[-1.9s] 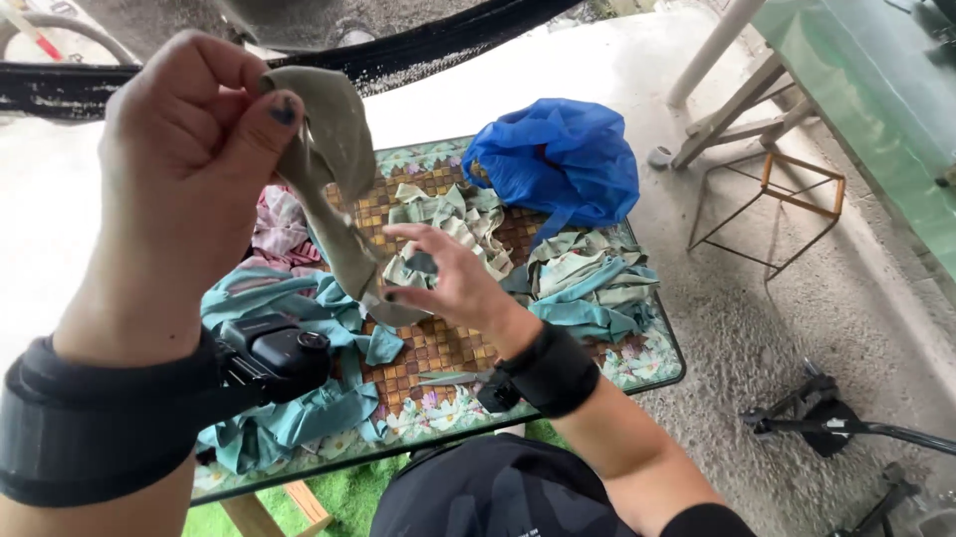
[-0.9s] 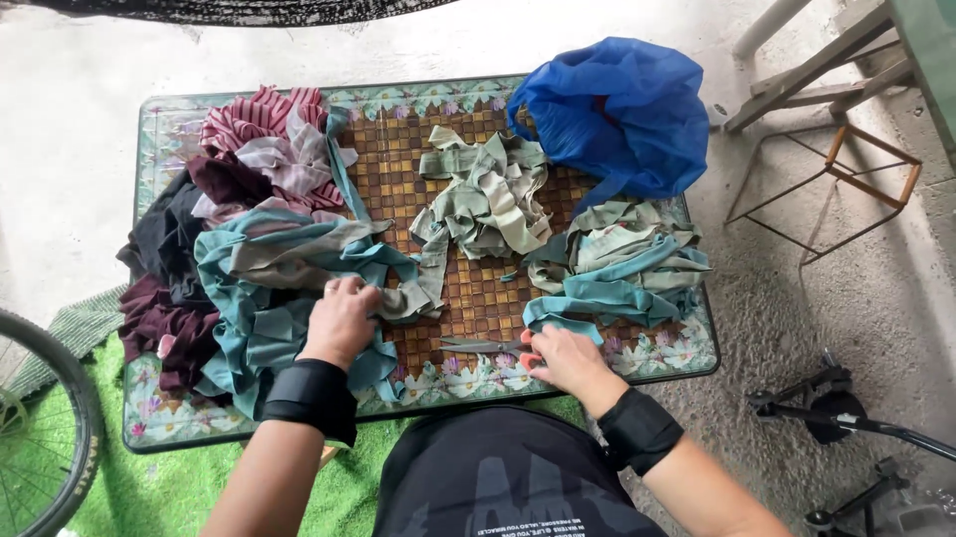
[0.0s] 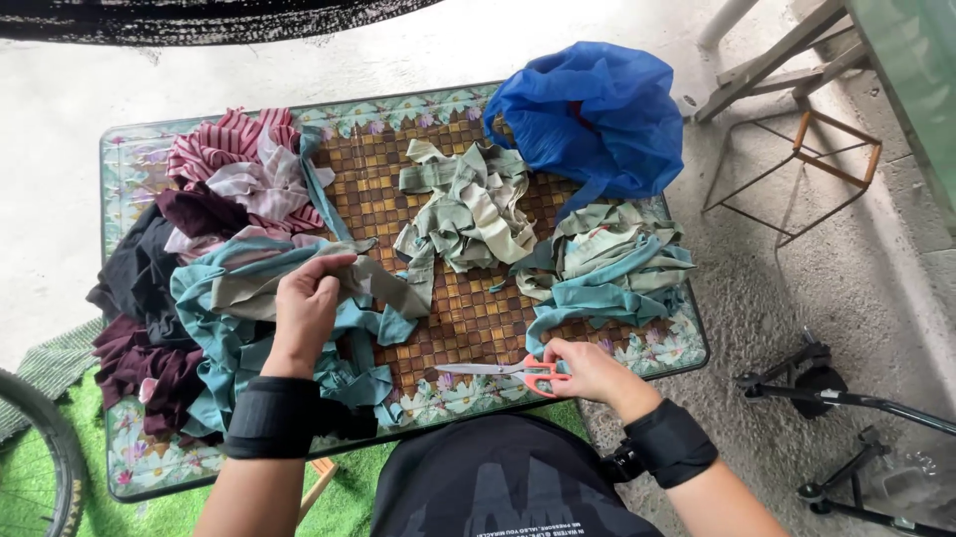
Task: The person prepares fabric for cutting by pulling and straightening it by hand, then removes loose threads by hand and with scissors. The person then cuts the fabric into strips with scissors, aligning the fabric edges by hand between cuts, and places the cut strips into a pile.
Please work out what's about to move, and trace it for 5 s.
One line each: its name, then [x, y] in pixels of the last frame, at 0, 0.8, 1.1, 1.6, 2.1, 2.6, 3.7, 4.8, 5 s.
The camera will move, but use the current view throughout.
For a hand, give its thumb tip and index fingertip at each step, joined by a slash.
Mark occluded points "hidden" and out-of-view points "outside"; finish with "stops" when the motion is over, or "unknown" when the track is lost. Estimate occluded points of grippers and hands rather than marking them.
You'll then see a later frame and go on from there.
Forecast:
orange-handled scissors: [508, 370] [497, 333] [497, 330] [507, 331] [512, 332] [510, 336] [495, 366] stops
olive-grey fabric strip: [351, 276] [395, 273] [411, 282] [408, 278] [419, 279] [424, 285] [385, 331] [380, 353] [364, 373]
narrow teal fabric strip: [580, 300] [580, 300] [580, 300] [580, 300] [580, 300] [580, 300] [563, 312] [500, 295] [503, 305]
small white garment label: hidden [410, 240] [426, 254] [447, 265] [451, 264] [462, 274] hidden hidden hidden
left hand: [337, 277]/[356, 258] [388, 242]/[382, 229] [414, 266]/[410, 248] [438, 283]/[440, 265] [440, 278]/[445, 271] [449, 288]/[450, 281] [369, 254]/[372, 250] [362, 251]/[360, 248] [354, 230]/[352, 229]
right hand: [550, 388]/[553, 365] [506, 366]/[510, 370] [505, 362]/[506, 363] [514, 350]/[508, 355] [518, 365]/[511, 365] [519, 364]/[520, 369] [588, 316]/[585, 297] [511, 302]/[506, 293] [508, 297]/[505, 293]

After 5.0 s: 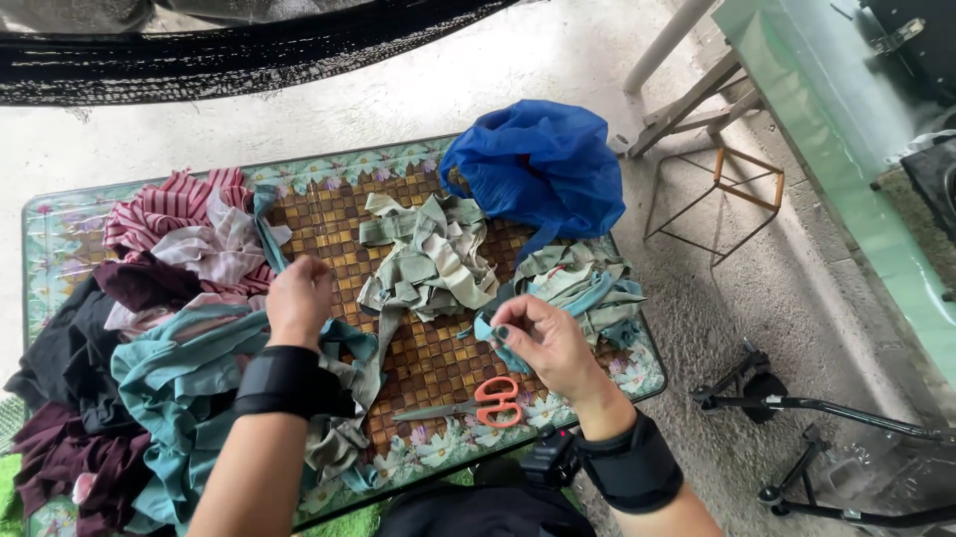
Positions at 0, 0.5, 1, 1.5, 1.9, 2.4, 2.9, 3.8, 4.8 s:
olive-grey fabric strip: [347, 421] [407, 404] [422, 405] [462, 343] [436, 338] [430, 348] [451, 371] [486, 374] [467, 392]
narrow teal fabric strip: [505, 343] [486, 362] [512, 377] [526, 368] [543, 385] [595, 364] [599, 369] [624, 353] [609, 361]
small white garment label: hidden hidden hidden hidden [392, 434] [391, 440] [396, 434] hidden [411, 450]
left hand: [327, 272]/[323, 271] [435, 327]/[431, 316] [442, 327]/[438, 324] [465, 349]/[461, 345] [427, 332]/[423, 331] [428, 338]/[427, 333] [444, 366]/[451, 365] [494, 379]/[489, 370] [470, 362]/[476, 353]
right hand: [501, 332]/[497, 328] [450, 318]/[449, 312] [471, 351]/[465, 329] [473, 304]/[469, 304] [476, 346]/[472, 333] [466, 379]/[456, 379] [483, 365]/[477, 362] [511, 359]/[510, 351] [495, 360]/[492, 348]

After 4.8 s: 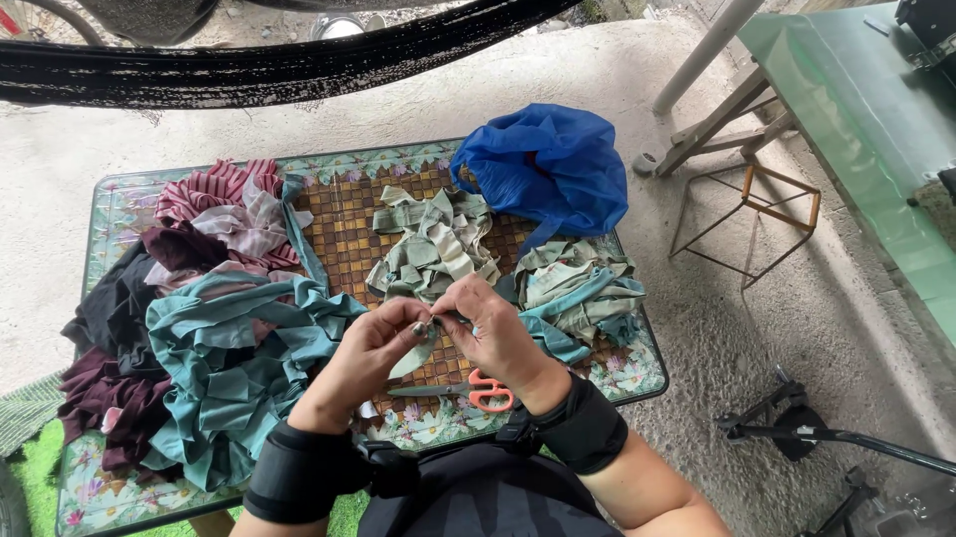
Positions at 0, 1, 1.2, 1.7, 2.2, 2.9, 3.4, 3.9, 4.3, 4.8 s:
orange-handled scissors: [463, 391] [463, 391] [463, 391] [463, 391] [463, 391] [460, 386] [489, 344] [438, 357] [462, 349] [430, 297]
olive-grey fabric strip: [414, 351] [373, 340] [382, 344] [406, 333] [341, 392] [350, 373] [334, 377] [369, 369] [376, 366] [387, 375]
narrow teal fabric strip: [550, 331] [521, 332] [518, 331] [535, 325] [541, 326] [456, 331] [436, 346] [424, 342] [430, 340] [528, 325]
left hand: [421, 325]/[430, 319] [386, 317]/[384, 301] [405, 323]/[391, 348] [419, 321]/[421, 342] [417, 318]/[412, 324] [352, 328]/[350, 327] [329, 319]/[327, 310] [386, 332]/[387, 326] [390, 329]/[392, 321] [402, 331]/[419, 317]
right hand: [442, 323]/[435, 309] [422, 350]/[442, 359] [424, 338]/[438, 349] [421, 347]/[437, 335] [436, 355]/[447, 350] [496, 390]/[490, 373] [491, 354]/[485, 362] [438, 393]/[454, 379] [464, 364]/[467, 370] [420, 347]/[422, 329]

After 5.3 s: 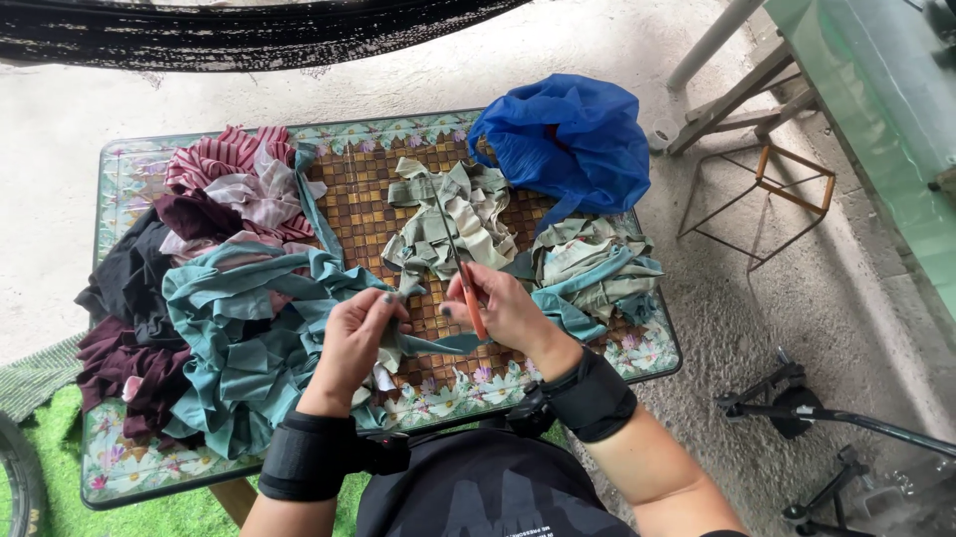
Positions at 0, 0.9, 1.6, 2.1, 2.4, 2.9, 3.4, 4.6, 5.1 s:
orange-handled scissors: [462, 272] [436, 342] [438, 354] [460, 348] [483, 334] [446, 286] stops
olive-grey fabric strip: [381, 365] [354, 368] [354, 370] [373, 380] [391, 378] [389, 335] [526, 248] [540, 258] [515, 297]
narrow teal fabric strip: [445, 345] [483, 328] [483, 333] [504, 329] [453, 347] [464, 342] [610, 244] [551, 307] [551, 307]
left hand: [394, 301]/[405, 316] [378, 295]/[383, 314] [379, 295]/[379, 314] [404, 305]/[403, 322] [413, 304]/[416, 322] [440, 359]/[447, 366] [345, 328]/[351, 316] [362, 306]/[357, 310] [355, 328]/[353, 325]
right hand: [444, 309]/[457, 300] [425, 370]/[435, 356] [423, 382]/[439, 368] [462, 367]/[466, 368] [482, 348]/[490, 356] [467, 310]/[466, 290] [750, 176]/[739, 168] [699, 201]/[702, 194] [681, 252]/[684, 249]

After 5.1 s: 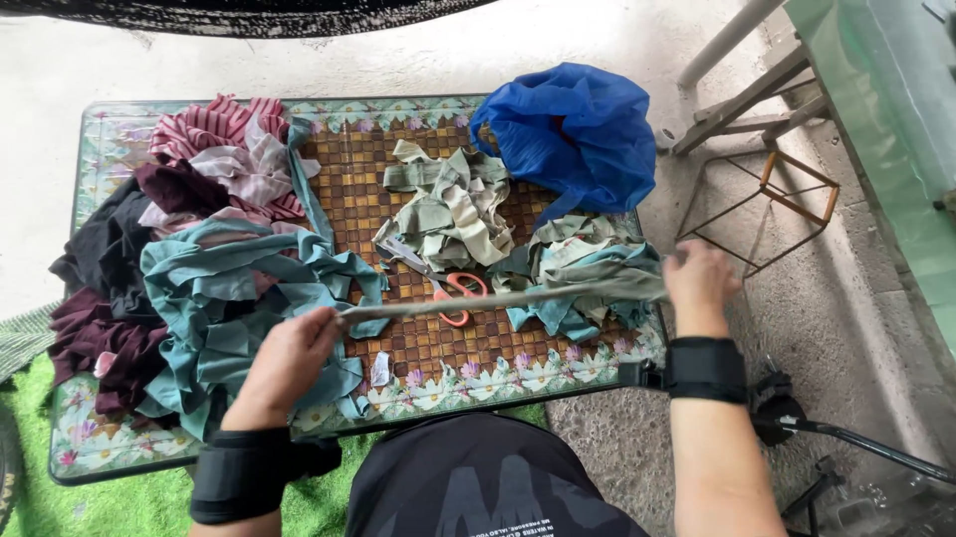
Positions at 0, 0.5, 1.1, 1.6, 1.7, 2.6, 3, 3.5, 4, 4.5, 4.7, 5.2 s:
olive-grey fabric strip: [508, 300] [582, 302] [563, 299] [566, 301] [575, 306] [556, 281] [561, 303] [555, 304] [559, 299] [579, 295] [584, 302] [595, 302]
ragged teal fabric strip: hidden [340, 289] [341, 296] [338, 290] [338, 285] [355, 299] [328, 349] [349, 383] stops
wide teal fabric strip: hidden [184, 276] [184, 276] [184, 276] [184, 276] [184, 276] [184, 276] [202, 273] [194, 266] [188, 257] [302, 279] [217, 280]
left hand: [341, 329]/[340, 325] [413, 333]/[409, 329] [308, 292]/[299, 292] [321, 269]/[319, 273] [303, 265]/[309, 279] [175, 353]/[190, 333] [296, 366]/[291, 331] [248, 308]/[241, 303] [207, 294]/[204, 289] [149, 234]/[157, 224] [285, 250]/[294, 239] [26, 264]/[28, 257]
right hand: [679, 257]/[682, 254] [430, 339]/[423, 328] [450, 296]/[443, 293] [383, 312]/[370, 284] [396, 299]/[393, 289] [593, 186]/[577, 189] [385, 314]/[372, 283] [400, 316]/[391, 290] [405, 316]/[396, 296] [399, 308]/[392, 298] [378, 319]/[369, 259] [430, 328]/[434, 314]

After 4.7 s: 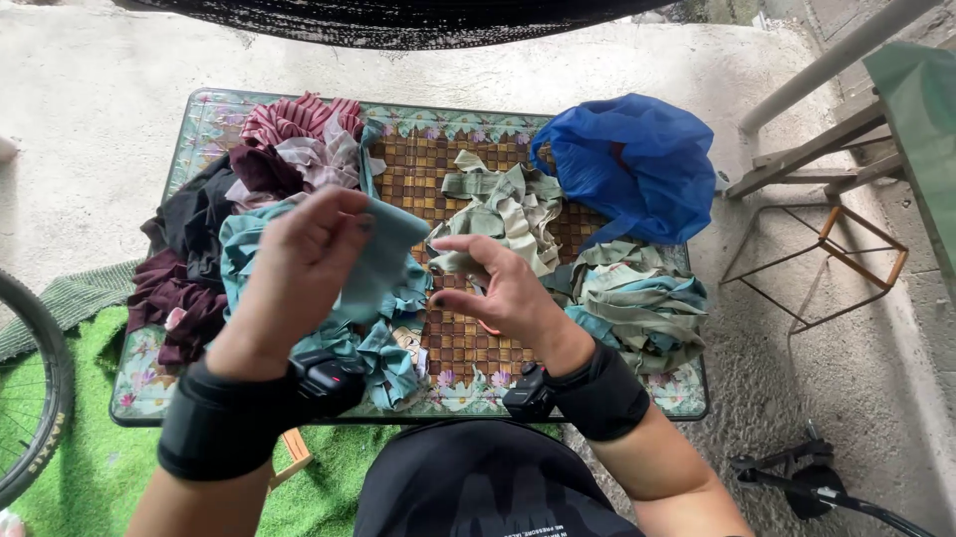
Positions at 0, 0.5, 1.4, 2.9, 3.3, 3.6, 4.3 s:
olive-grey fabric strip: [639, 321] [641, 327] [616, 336] [536, 335] [528, 333] [560, 328] [624, 349]
wide teal fabric strip: [381, 251] [304, 240] [289, 303] [362, 327] stops
left hand: [363, 224]/[373, 215] [153, 196]/[158, 190] [192, 268]/[187, 267] [341, 294]/[353, 273] [364, 300]/[369, 268] [393, 286]/[398, 282] [473, 326]/[494, 293]
right hand: [435, 304]/[434, 246] [472, 325]/[477, 312] [482, 325]/[481, 317] [394, 316]/[386, 306] [386, 310]/[382, 301] [440, 279]/[429, 288] [492, 344]/[490, 343]

